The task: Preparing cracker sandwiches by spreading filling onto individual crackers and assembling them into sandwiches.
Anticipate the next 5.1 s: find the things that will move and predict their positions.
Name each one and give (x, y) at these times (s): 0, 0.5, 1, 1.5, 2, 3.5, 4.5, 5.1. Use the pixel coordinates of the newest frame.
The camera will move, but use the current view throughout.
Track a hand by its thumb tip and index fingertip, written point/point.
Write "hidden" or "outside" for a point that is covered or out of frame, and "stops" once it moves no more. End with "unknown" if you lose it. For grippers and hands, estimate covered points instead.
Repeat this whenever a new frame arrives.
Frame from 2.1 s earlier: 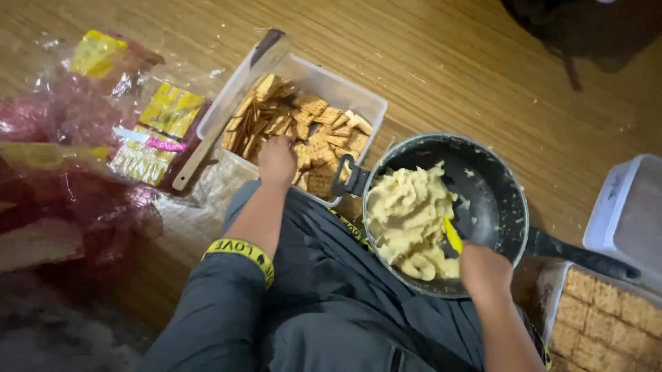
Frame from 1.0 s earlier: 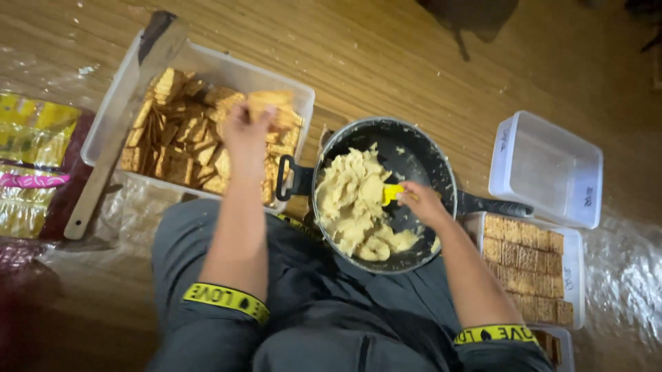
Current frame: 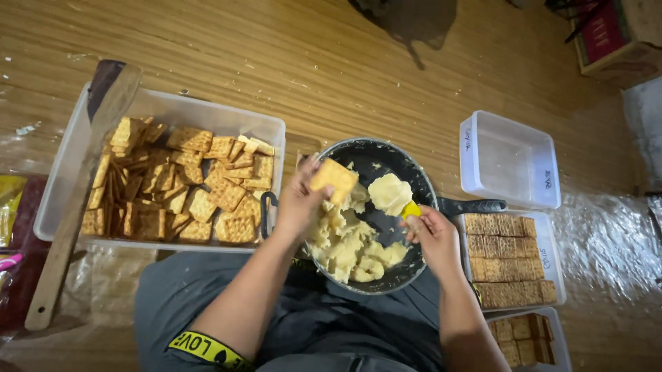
yellow spatula: (410, 210) (382, 209) (374, 214) (400, 210) hidden (374, 225) (374, 225) (391, 223)
square cracker: (334, 181) (348, 194) (351, 196) (348, 194) (283, 171) (288, 175) (334, 200) (322, 191)
square cracker: hidden hidden hidden hidden hidden (339, 157) (335, 212) (322, 200)
left hand: (330, 190)/(314, 159) (329, 195)/(346, 188) (334, 195)/(355, 197) (327, 193)/(346, 194) (254, 168)/(279, 168) (264, 172)/(278, 178) (333, 225)/(331, 195) (331, 208)/(322, 189)
right hand: (411, 218)/(410, 209) (393, 222)/(385, 208) (389, 235)/(378, 212) (408, 231)/(411, 216) (216, 201)/(204, 192) (354, 164)/(361, 152) (343, 224)/(352, 196) (384, 225)/(398, 215)

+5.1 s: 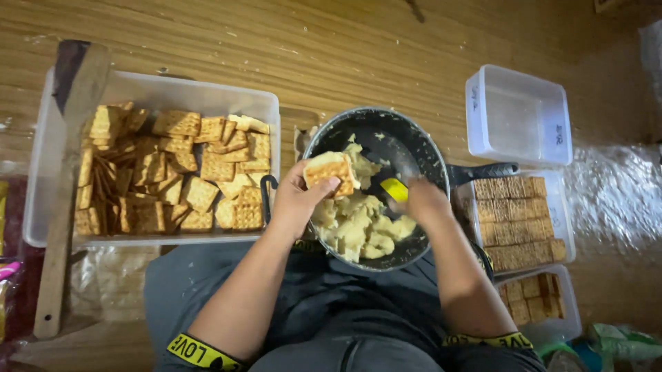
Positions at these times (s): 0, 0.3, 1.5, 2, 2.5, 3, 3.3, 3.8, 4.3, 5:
yellow spatula: (401, 194) (422, 178) (389, 193) (381, 192) (390, 185) (409, 181) (389, 185) (422, 179) (464, 222) (515, 226)
square cracker: (329, 168) (340, 180) (343, 188) (333, 166) (341, 180) (340, 176) (338, 178) (353, 180) (424, 221) (467, 220)
square cracker: (329, 178) (341, 188) (343, 194) (332, 173) (341, 187) (342, 184) (340, 186) (353, 188) (423, 229) (466, 229)
left hand: (340, 185)/(328, 165) (345, 191)/(342, 175) (349, 189)/(354, 175) (343, 185)/(320, 156) (348, 188)/(346, 175) (349, 190)/(341, 166) (346, 188)/(341, 169) (352, 198)/(340, 172) (416, 234)/(413, 213) (461, 238)/(458, 213)
right hand: (395, 197)/(408, 185) (420, 193)/(427, 188) (387, 202)/(401, 200) (383, 207)/(391, 210) (389, 193)/(402, 193) (403, 190)/(415, 191) (386, 194)/(400, 191) (403, 201)/(408, 194) (425, 239)/(445, 206) (473, 235)/(492, 208)

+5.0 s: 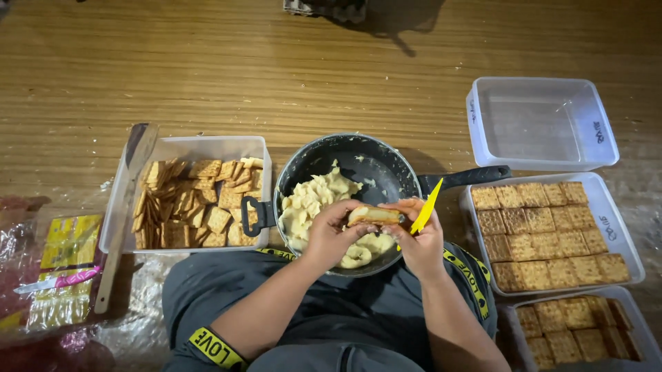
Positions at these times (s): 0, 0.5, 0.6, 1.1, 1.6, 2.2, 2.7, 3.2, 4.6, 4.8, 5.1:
yellow spatula: (424, 214) (403, 206) (385, 221) (368, 211) (366, 222) (356, 231) (365, 227) (389, 210) (360, 208) (362, 203) (349, 210)
square cracker: (375, 212) (344, 203) (339, 207) (325, 204) (313, 210) (308, 208) (312, 211) (328, 209) (319, 205) (314, 201) (300, 189)
square cracker: (375, 220) (346, 212) (340, 215) (326, 212) (309, 210) (305, 209) (308, 211) (328, 216) (320, 211) (315, 207) (301, 195)
left hand: (370, 228)/(364, 206) (355, 216)/(346, 198) (347, 218)/(345, 199) (326, 212)/(321, 199) (317, 212)/(312, 210) (316, 211)/(314, 212) (321, 216)/(318, 216) (334, 224)/(310, 212) (335, 212)/(327, 200) (323, 209)/(318, 195) (307, 196)/(298, 184)
right hand: (386, 226)/(401, 200) (401, 216)/(405, 214) (381, 229)/(396, 221) (372, 222)/(382, 224) (368, 232)/(373, 234) (361, 238)/(368, 253) (371, 233)/(374, 250) (389, 217)/(386, 227) (358, 213)/(371, 211) (361, 209)/(376, 207) (344, 217)/(359, 217)

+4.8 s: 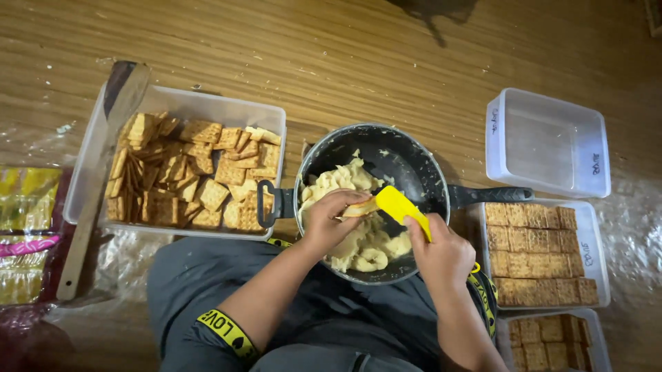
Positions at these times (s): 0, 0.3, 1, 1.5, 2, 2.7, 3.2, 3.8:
yellow spatula: (411, 215) (377, 212) (389, 208) (381, 217) (391, 211) (383, 206) (403, 206) (406, 214)
square cracker: (359, 206) (345, 188) (339, 201) (339, 191) (339, 200) (337, 194) (337, 192) (368, 215)
square cracker: (360, 213) (345, 195) (339, 208) (338, 196) (339, 207) (338, 200) (339, 198) (368, 222)
left hand: (368, 216)/(366, 200) (351, 198)/(344, 183) (351, 211)/(348, 193) (345, 201)/(328, 178) (348, 209)/(348, 196) (345, 205)/(341, 187) (349, 204)/(339, 183) (363, 225)/(361, 209)
right hand: (409, 222)/(425, 222) (372, 219)/(386, 221) (386, 216)/(402, 217) (374, 228)/(388, 229) (387, 217)/(405, 218) (378, 208)/(391, 212) (395, 213)/(409, 215) (370, 235)/(398, 209)

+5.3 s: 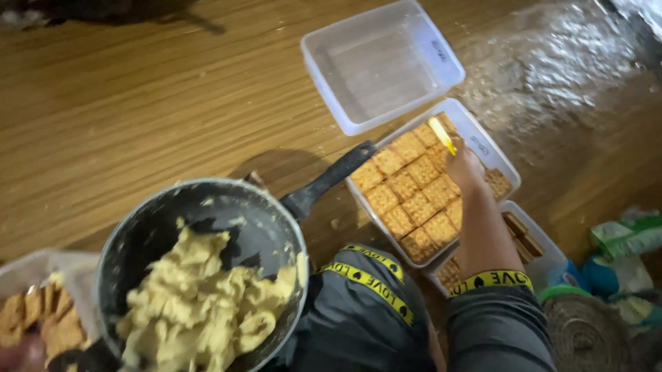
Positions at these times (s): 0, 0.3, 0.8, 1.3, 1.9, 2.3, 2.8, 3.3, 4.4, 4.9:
yellow spatula: (447, 143) (423, 147) (207, 242) (210, 298) (230, 313) (161, 304) (153, 313) (248, 303) stops
square cracker: hidden hidden hidden hidden outside (103, 335) (131, 313) outside outside outside
right hand: (452, 152)/(455, 142) (399, 167)/(394, 157) (201, 252)/(202, 248) (194, 323)/(191, 315) (205, 321)/(190, 304) (152, 339)/(144, 320) (154, 349)/(131, 332) (102, 319)/(90, 304) outside outside

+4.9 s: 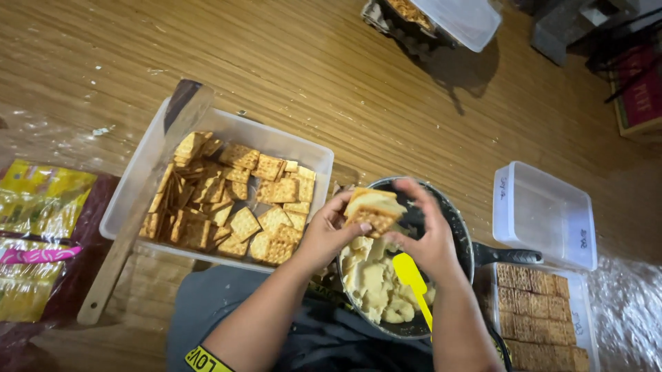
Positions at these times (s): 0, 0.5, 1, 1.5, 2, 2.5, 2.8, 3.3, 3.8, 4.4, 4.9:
yellow spatula: (417, 285) (417, 285) (422, 281) (422, 262) (412, 264) (432, 260) (411, 273) (423, 255) (433, 252) (416, 260) (414, 249)
square cracker: (373, 200) (386, 218) (378, 209) (385, 240) (387, 226) (389, 241) (385, 223) (385, 239) (386, 231) (386, 225) (385, 225)
square cracker: (373, 218) (387, 227) (375, 217) (383, 248) (385, 235) (389, 249) (381, 231) (384, 246) (384, 239) (382, 232) (384, 233)
left hand: (370, 228)/(361, 192) (382, 239)/(376, 212) (373, 227)/(364, 206) (393, 248)/(398, 234) (388, 242)/(379, 219) (394, 253)/(397, 236) (386, 239)/(377, 213) (393, 249)/(396, 232) (383, 246)/(385, 219) (387, 239)/(377, 211) (385, 240)/(383, 219)
right hand: (379, 236)/(407, 187) (390, 239)/(402, 213) (419, 295)/(433, 279) (422, 271)/(435, 266) (418, 271)/(421, 271) (432, 266)/(443, 264) (415, 277)/(421, 278) (424, 262)/(436, 260) (431, 264)/(436, 268) (421, 272)/(424, 277) (415, 261)/(422, 262)

